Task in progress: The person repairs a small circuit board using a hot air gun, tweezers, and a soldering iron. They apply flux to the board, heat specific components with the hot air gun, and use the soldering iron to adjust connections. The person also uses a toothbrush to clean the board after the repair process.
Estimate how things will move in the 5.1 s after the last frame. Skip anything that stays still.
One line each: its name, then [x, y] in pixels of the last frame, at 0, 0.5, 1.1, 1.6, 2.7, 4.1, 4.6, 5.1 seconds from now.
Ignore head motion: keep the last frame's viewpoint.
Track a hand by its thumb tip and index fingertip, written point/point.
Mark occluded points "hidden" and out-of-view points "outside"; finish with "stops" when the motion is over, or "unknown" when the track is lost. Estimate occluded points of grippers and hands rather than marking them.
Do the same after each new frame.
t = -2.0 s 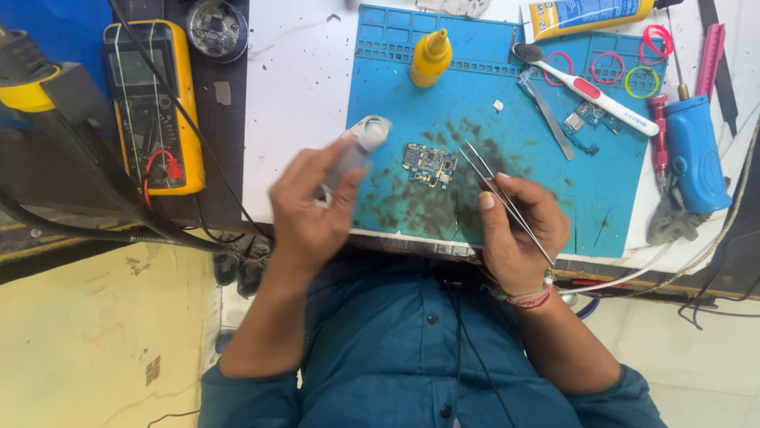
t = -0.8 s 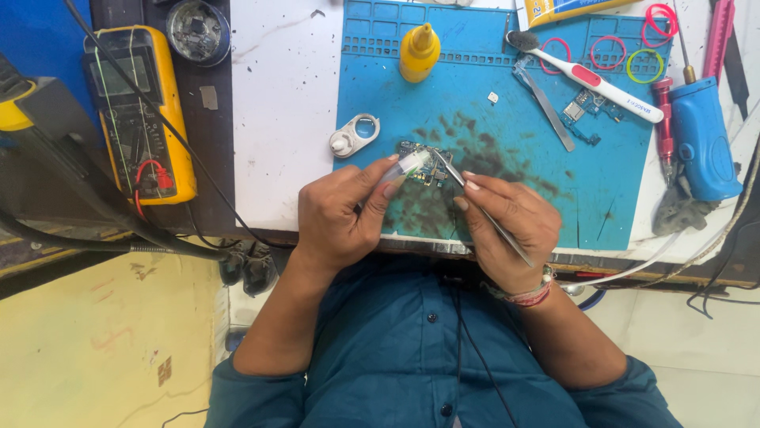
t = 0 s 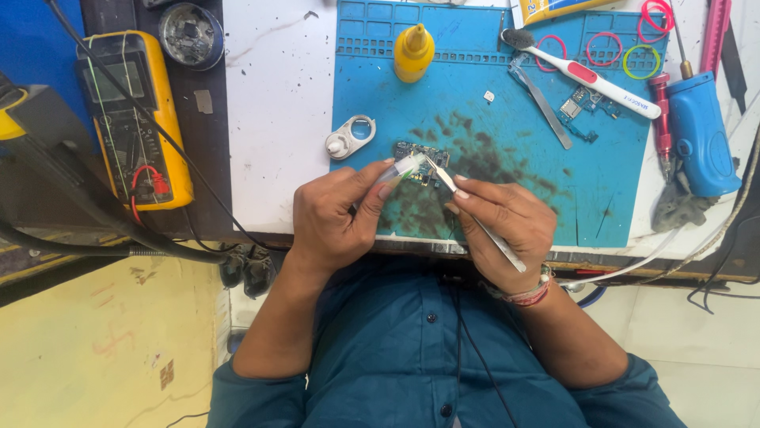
clear flux syringe: [389, 175] [358, 159] [340, 138] [315, 131] stops
pointed metal tweezers: [475, 214] [493, 199] [492, 200] [492, 202] [492, 207] [501, 168] [507, 144] [507, 144]
left hand: [390, 182]/[391, 159] [367, 162]/[353, 141] [346, 151]/[325, 117] [326, 137]/[303, 102] [402, 183]/[389, 163] [402, 185]/[392, 167] [398, 197]/[392, 167] [103, 26]/outside
right hand: [451, 205]/[459, 193] [468, 184]/[475, 173] [467, 183]/[473, 174] [467, 185]/[474, 176] [469, 189]/[474, 182] [485, 182]/[496, 153] [528, 182]/[551, 168] [505, 191]/[526, 174]

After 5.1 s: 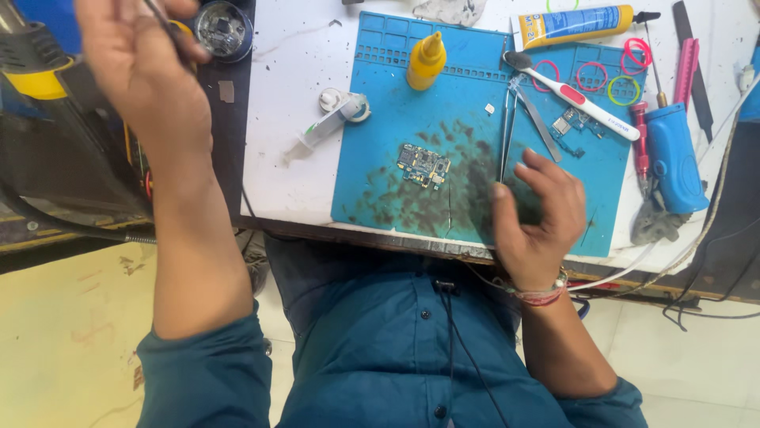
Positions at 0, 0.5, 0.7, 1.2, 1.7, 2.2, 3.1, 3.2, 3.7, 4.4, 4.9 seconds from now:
pointed metal tweezers: [507, 133] [538, 141] [534, 147] stops
dark grey soldering iron: [170, 31] [212, 95] [234, 128] [566, 186] [510, 222] [494, 233] [490, 231] stops
left hand: outside outside [288, 213]/[295, 185] [449, 263]/[475, 242] [420, 191]/[408, 147] [422, 193]/[406, 156] stops
right hand: [500, 184]/[520, 168] [508, 181]/[524, 161] [490, 198]/[510, 188] [570, 213]/[594, 195] [499, 206]/[515, 198] [475, 212]/[486, 207] [469, 211]/[482, 208] stops

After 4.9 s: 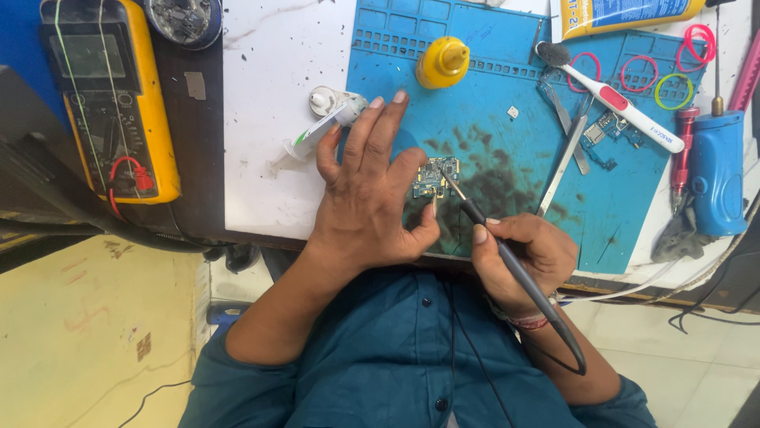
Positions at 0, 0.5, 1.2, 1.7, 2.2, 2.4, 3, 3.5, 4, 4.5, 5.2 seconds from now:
clear flux syringe: [316, 133] [316, 133] [316, 133] [316, 133] [316, 133] [316, 133] [324, 127] [272, 137] [262, 101] stops
small circuit board: [433, 177] [434, 177] [434, 176] [434, 177] [435, 177] [434, 173] [433, 162] stops
white magnifying loupe: [337, 103] [337, 103] [337, 103] [337, 103] [337, 103] [337, 103] [337, 103] [337, 103] [358, 106] [348, 112] [376, 159]
dark grey soldering iron: [502, 252] [503, 253] [503, 252] [503, 253] [503, 251] [503, 251] [514, 249] [507, 244] [560, 239] [520, 274] [522, 242]
right hand: [480, 228]/[493, 227] [482, 228]/[495, 227] [482, 228]/[495, 227] [481, 228]/[495, 226] [481, 227]/[494, 225] [481, 227]/[494, 225] [498, 225]/[512, 216] [493, 227]/[511, 216] [540, 202]/[548, 197] [501, 242]/[503, 236] [502, 212]/[519, 199]

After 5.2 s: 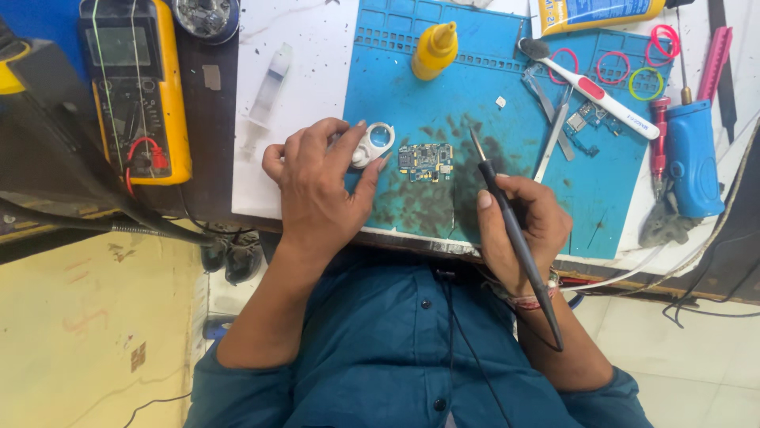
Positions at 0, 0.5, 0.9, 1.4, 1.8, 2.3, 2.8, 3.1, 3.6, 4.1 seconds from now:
white magnifying loupe: [372, 144] [429, 163] [430, 161] [431, 161] [431, 160] [431, 159] [430, 157] stops
left hand: [379, 164]/[363, 127] [432, 180]/[423, 141] stops
right hand: [488, 191]/[503, 179] [494, 184]/[504, 175] [495, 180]/[501, 177] [477, 193]/[488, 192] [473, 192]/[483, 193] stops

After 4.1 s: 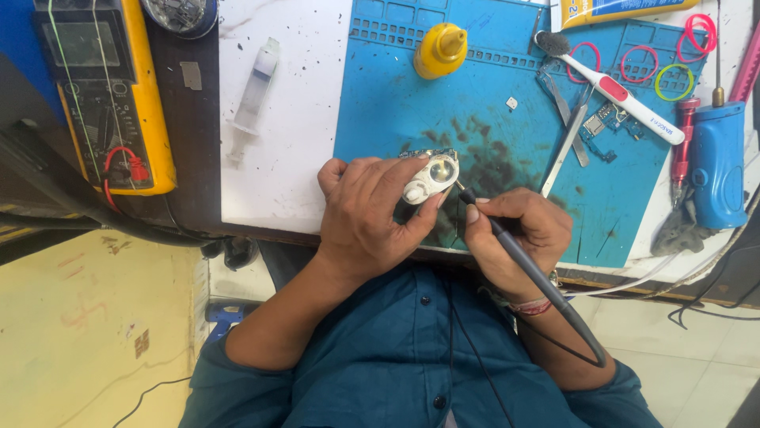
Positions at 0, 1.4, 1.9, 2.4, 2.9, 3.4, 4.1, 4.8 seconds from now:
white magnifying loupe: [431, 180] [432, 179] [366, 148] [344, 145] stops
dark grey soldering iron: [518, 253] [519, 252] [527, 245] [525, 239] [540, 246] [525, 264] [518, 264] [517, 266]
left hand: [437, 197]/[424, 158] [438, 197]/[424, 157] [381, 166]/[354, 133] [443, 202]/[413, 153] [432, 206]/[400, 151] [428, 203]/[407, 155] [429, 206]/[413, 182] unknown
right hand: [476, 207]/[486, 206] [481, 204]/[492, 207] [491, 198]/[506, 193] [490, 200]/[508, 189] [503, 206]/[509, 193] [487, 221]/[497, 217] [476, 214]/[487, 214] [476, 215]/[486, 216]

